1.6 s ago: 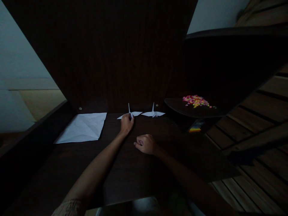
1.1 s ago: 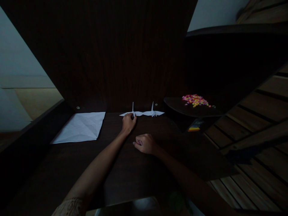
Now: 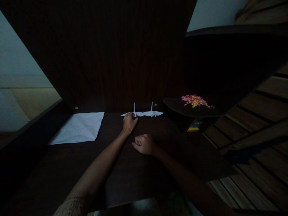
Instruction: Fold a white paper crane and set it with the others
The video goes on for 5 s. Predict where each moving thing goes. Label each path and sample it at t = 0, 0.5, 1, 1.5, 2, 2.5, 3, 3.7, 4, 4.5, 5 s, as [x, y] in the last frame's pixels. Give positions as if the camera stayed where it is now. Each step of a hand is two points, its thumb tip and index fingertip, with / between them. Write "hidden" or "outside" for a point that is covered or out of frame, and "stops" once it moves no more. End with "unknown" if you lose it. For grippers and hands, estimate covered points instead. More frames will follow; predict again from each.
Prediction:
left hand: [136, 117]/[135, 117] [137, 116]/[134, 118] [135, 115]/[134, 117] [135, 116]/[134, 117] [136, 116]/[133, 118] [115, 120]/[112, 119] [100, 124]/[95, 127] [99, 124]/[98, 126] stops
right hand: [134, 144]/[139, 146] [133, 144]/[138, 146] [133, 144]/[138, 146] [133, 144]/[139, 146] [133, 144]/[139, 146] [134, 143]/[139, 145] [134, 143]/[139, 145] [134, 143]/[140, 145] [137, 138]/[142, 141] [156, 122]/[157, 121] [155, 117]/[156, 117]

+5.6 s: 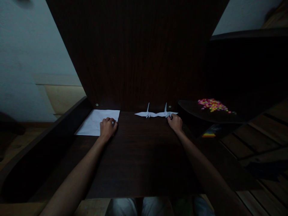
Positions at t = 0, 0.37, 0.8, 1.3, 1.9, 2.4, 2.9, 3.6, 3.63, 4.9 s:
white paper crane: [166, 113] [171, 117] [156, 133] [147, 132] [150, 135] [149, 136] [150, 138] [149, 139] [148, 140] [167, 115]
left hand: [116, 122]/[115, 122] [119, 120]/[119, 118] [150, 140]/[154, 134] [142, 132]/[145, 133] [145, 135]/[147, 137] [144, 135]/[146, 136] [145, 137]/[147, 137] [145, 136]/[148, 134] [145, 136]/[148, 134] [134, 130]/[138, 125]
right hand: [169, 117]/[169, 119] [173, 120]/[173, 123] [163, 139]/[163, 140] [156, 138]/[157, 136] [156, 139]/[152, 136] [155, 140]/[153, 138] [156, 141]/[155, 142] [151, 147]/[152, 141] [151, 147]/[152, 141] [169, 116]/[169, 117]

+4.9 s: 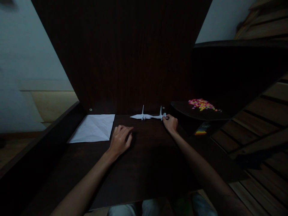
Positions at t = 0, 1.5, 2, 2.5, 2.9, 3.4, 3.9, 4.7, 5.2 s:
creased white paper sheet: [94, 128] [92, 127] [92, 127] [90, 124] [110, 114] [136, 149] [134, 136] [134, 138] [132, 135]
left hand: [130, 134]/[134, 128] [112, 128]/[107, 131] [110, 128]/[107, 130] [106, 124]/[103, 127] [107, 122]/[104, 126] [116, 145]/[109, 150] [124, 136]/[123, 134] [126, 137]/[124, 138] [119, 131]/[118, 131]
right hand: [164, 117]/[164, 118] [155, 131]/[157, 134] [157, 130]/[157, 134] [156, 131]/[156, 134] [154, 131]/[156, 137] [159, 129]/[149, 132] [150, 131]/[148, 129] [146, 138]/[148, 140] [148, 141]/[147, 137]

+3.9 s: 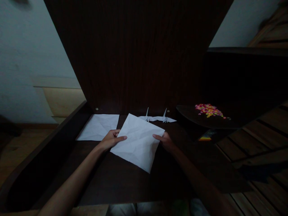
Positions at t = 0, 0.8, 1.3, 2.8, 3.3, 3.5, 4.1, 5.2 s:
creased white paper sheet: [138, 142] [138, 143] [136, 139] [139, 163] [139, 145] [139, 146] [140, 154] [140, 154]
left hand: [128, 139]/[127, 135] [130, 139]/[128, 139] [123, 133]/[123, 132] [136, 157]/[137, 157] [136, 144]/[135, 141] [136, 144]/[135, 142] [132, 139]/[135, 137] [138, 154]/[141, 143]
right hand: [153, 136]/[152, 132] [149, 141]/[151, 143] [150, 145]/[150, 140] [155, 140]/[154, 142] [148, 147]/[145, 134] [147, 145]/[146, 141] [153, 140]/[149, 141] [142, 150]/[138, 143]

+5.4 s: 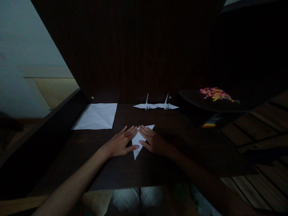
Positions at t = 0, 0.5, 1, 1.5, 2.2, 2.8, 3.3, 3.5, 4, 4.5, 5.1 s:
creased white paper sheet: [139, 140] [139, 140] [139, 139] [140, 139] [139, 138] [145, 140] [145, 140] [139, 130] [140, 135] stops
left hand: [138, 149]/[140, 130] [134, 164]/[141, 135] [137, 150]/[142, 134] [136, 146]/[141, 135] [134, 135]/[135, 128] [133, 132]/[135, 130] [138, 136]/[139, 137] [134, 129]/[133, 128] [144, 144]/[142, 144] [145, 142]/[144, 145] [142, 140]/[142, 144]
right hand: [140, 143]/[136, 130] [146, 135]/[145, 125] [142, 142]/[145, 124] [143, 138]/[145, 125] [145, 136]/[152, 113] [147, 132]/[145, 133] [149, 131]/[141, 127] [146, 134]/[145, 134] [146, 129]/[147, 124] [141, 134]/[146, 143] [147, 127]/[150, 140]

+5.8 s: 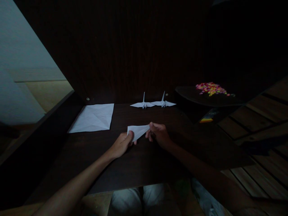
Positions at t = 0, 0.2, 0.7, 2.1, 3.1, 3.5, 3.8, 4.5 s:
left hand: [132, 131]/[136, 145] [137, 133]/[140, 140] [132, 129]/[135, 132] [142, 139]/[140, 144] [142, 140]/[139, 143] [142, 143]/[139, 146] [141, 140]/[139, 145] [138, 136]/[136, 138]
right hand: [149, 123]/[148, 133] [148, 124]/[148, 135] [146, 126]/[146, 136] [143, 130]/[144, 142] [141, 132]/[145, 143] [139, 139]/[142, 148] [143, 130]/[144, 142] [146, 124]/[145, 136]

